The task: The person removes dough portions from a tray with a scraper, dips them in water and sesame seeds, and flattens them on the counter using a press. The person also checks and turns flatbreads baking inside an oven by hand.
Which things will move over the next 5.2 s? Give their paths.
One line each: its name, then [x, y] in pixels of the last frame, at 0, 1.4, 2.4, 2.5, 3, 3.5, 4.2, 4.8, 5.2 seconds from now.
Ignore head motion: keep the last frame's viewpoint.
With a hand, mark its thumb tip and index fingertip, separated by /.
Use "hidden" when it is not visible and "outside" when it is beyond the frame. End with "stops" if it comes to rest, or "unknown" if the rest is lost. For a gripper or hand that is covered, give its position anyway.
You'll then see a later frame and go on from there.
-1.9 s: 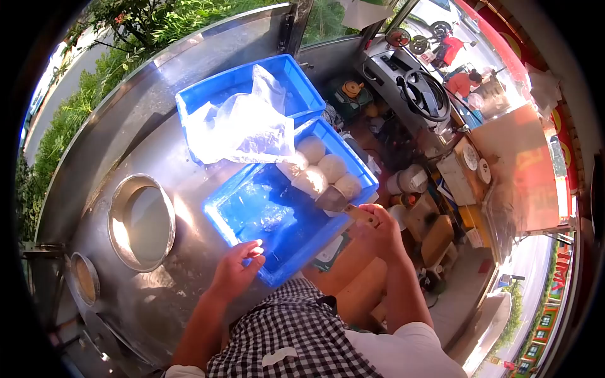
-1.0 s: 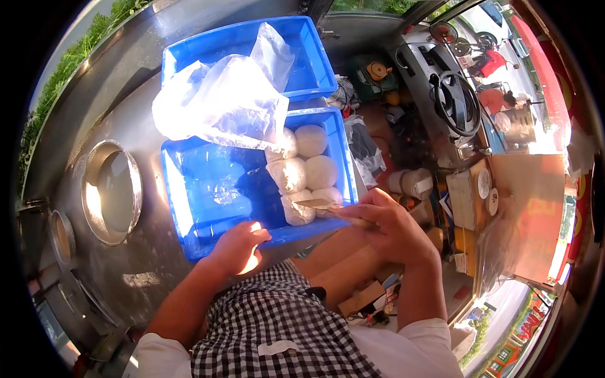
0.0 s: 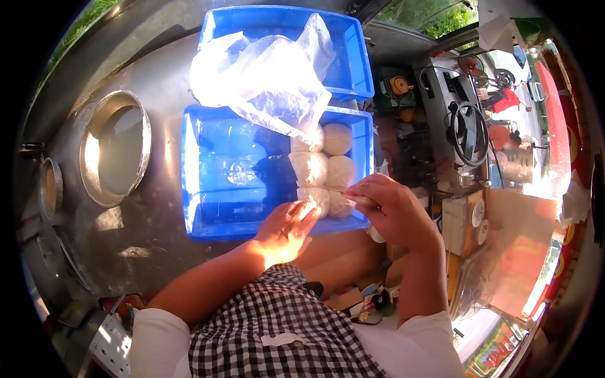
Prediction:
metal scraper with wooden handle: [348, 194] [319, 193] [369, 203] [369, 210] [359, 210] [356, 208] [357, 205] [351, 205] [321, 215]
white dough portion: [314, 200] [314, 200] [314, 200] [314, 200] [314, 200] [314, 200] [311, 197] [305, 200] [273, 192]
left hand: [308, 236]/[317, 210] [315, 220]/[321, 199] [314, 229]/[330, 209] [315, 233]/[331, 210] [316, 229]/[329, 209] [317, 226]/[327, 207] [316, 229]/[325, 210] [314, 239]/[293, 184] [296, 204]/[279, 181]
right hand: [361, 205]/[352, 192] [335, 201]/[324, 192] [381, 205]/[383, 199] [382, 211]/[386, 207] [368, 216]/[372, 211] [361, 212]/[366, 207] [369, 204]/[366, 201] [358, 205]/[357, 202] [336, 215]/[334, 209]

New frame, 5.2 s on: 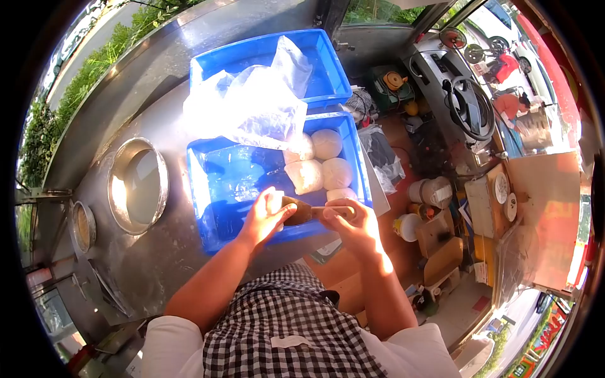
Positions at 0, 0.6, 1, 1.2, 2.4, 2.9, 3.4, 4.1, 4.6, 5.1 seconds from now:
metal scraper with wooden handle: [313, 213] [216, 232] [168, 236] [154, 237] [132, 233] [103, 263] [100, 278] [99, 259] [91, 266] [91, 266]
white dough portion: [277, 203] [146, 206] [140, 190] [144, 194] [125, 257] [122, 261] [120, 263] [123, 262] [118, 264] [120, 259]
left hand: [292, 208]/[278, 191] [125, 198]/[134, 190] [141, 194]/[132, 184] [144, 201]/[131, 184] [111, 251]/[114, 250] [123, 258]/[108, 252] [131, 271]/[120, 255] [118, 264]/[110, 254] [112, 270]/[103, 262] [113, 270]/[104, 262]
right hand: [325, 210]/[326, 206] [267, 220]/[272, 212] [219, 227]/[227, 219] [203, 232]/[211, 224] [165, 217]/[173, 207] [126, 252]/[132, 243] [124, 272]/[130, 264] [132, 276]/[123, 258] [116, 275]/[108, 255] [115, 261]/[119, 266]

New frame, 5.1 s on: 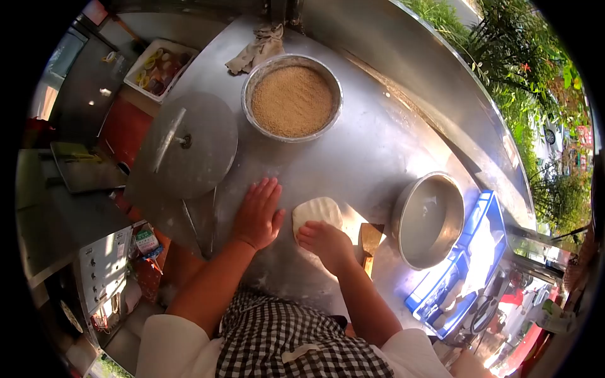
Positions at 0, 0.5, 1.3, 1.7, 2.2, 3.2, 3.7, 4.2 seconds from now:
white dough portion: [317, 220] [319, 222] [319, 222] [319, 222] [319, 222] [320, 226] [328, 228] [325, 231]
left hand: [282, 211]/[281, 187] [281, 211]/[279, 187] [280, 211]/[277, 186] [281, 210]/[280, 186] [279, 212]/[278, 188] [342, 229]/[347, 199] [345, 252]/[359, 229] [313, 232]/[318, 205]
right hand: [318, 221]/[303, 222] [348, 139]/[327, 137] [338, 138]/[316, 142] [331, 210]/[318, 211] [345, 201]/[326, 201] [384, 261]/[369, 255] [381, 255]/[368, 252] [349, 226]/[338, 219]

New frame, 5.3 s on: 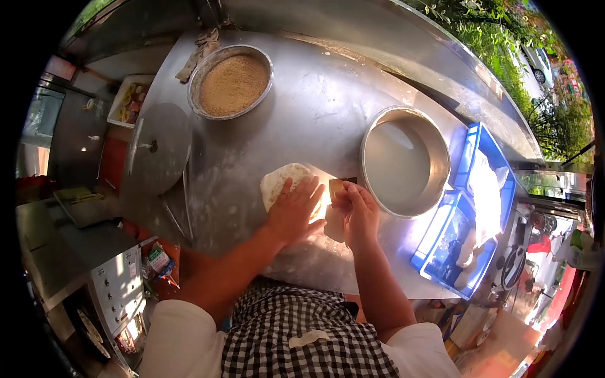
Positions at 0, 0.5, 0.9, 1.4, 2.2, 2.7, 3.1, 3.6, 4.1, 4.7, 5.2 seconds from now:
metal scraper with wooden handle: [338, 193] [338, 193] [338, 193] [338, 193] [338, 193] [338, 193] [338, 193] [338, 193] [338, 193] [351, 209] [378, 224]
round metal press with handle: [159, 148] [159, 148] [159, 148] [159, 148] [159, 148] [159, 148] [159, 148] [159, 148] [159, 148] [159, 148] [225, 173]
left hand: [323, 223]/[326, 184] [300, 206]/[296, 172] [304, 239]/[304, 207] [306, 244]/[306, 208] [298, 190]/[289, 156] [289, 234]/[292, 203] [284, 251]/[288, 221] [249, 232]/[240, 204] [178, 218]/[161, 199] [144, 146]/[139, 147] [208, 185]/[199, 175]
right hand: [351, 186]/[343, 184] [336, 191]/[329, 192] [322, 179]/[313, 178] [318, 172]/[311, 171] [331, 182]/[321, 181] [310, 187]/[301, 188] [331, 188]/[325, 181] [386, 167]/[387, 168] [288, 196]/[288, 185] [352, 234]/[355, 220] [373, 246]/[383, 231]

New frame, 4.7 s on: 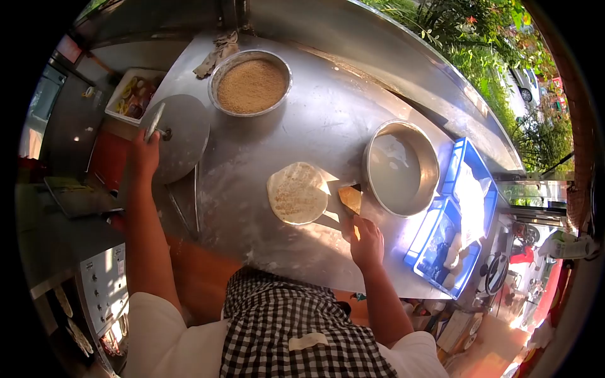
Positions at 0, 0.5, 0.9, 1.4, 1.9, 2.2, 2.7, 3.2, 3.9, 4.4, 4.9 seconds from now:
metal scraper with wooden handle: [354, 208] [378, 224] stops
round metal press with handle: [172, 138] [255, 163] [312, 201] [306, 190] stops
left hand: [158, 133]/[151, 134] [239, 171]/[228, 161] [307, 203]/[301, 194] [293, 163]/[294, 148] [304, 182]/[298, 152] [304, 182]/[300, 152] [293, 192]/[301, 162] [305, 180]/[302, 153] [303, 180]/[302, 152] [299, 184]/[298, 157] [302, 198]/[301, 167]
right hand: [354, 231]/[357, 218] [372, 244]/[380, 230] [382, 244]/[388, 234] [329, 197]/[334, 177] [310, 185]/[322, 161] [311, 186]/[323, 163] [312, 189]/[322, 165] [311, 182]/[323, 160] [308, 180]/[319, 158] [309, 178]/[320, 156] [315, 187]/[325, 164]

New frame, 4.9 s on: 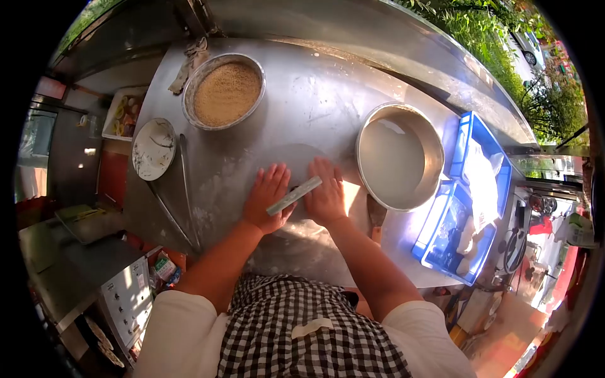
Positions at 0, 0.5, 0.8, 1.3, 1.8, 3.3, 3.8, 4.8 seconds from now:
white dough portion: hidden hidden hidden hidden hidden [289, 192] [286, 194] [212, 322]
round metal press with handle: [296, 189] [297, 189] [296, 186] [292, 182] [291, 185] [156, 162] stops
left hand: [293, 202]/[287, 171] [296, 216]/[285, 182] [293, 208]/[279, 173] [269, 214]/[262, 181] [303, 200]/[294, 192] [132, 155]/[122, 152] [244, 199]/[238, 186] [202, 316]/[203, 307]
right hand: [306, 189]/[314, 163] [306, 189]/[314, 162] [304, 185]/[313, 159] [305, 189]/[316, 163] [316, 205]/[328, 180] [318, 186]/[323, 183] [302, 182]/[307, 188] [247, 357]/[242, 347]

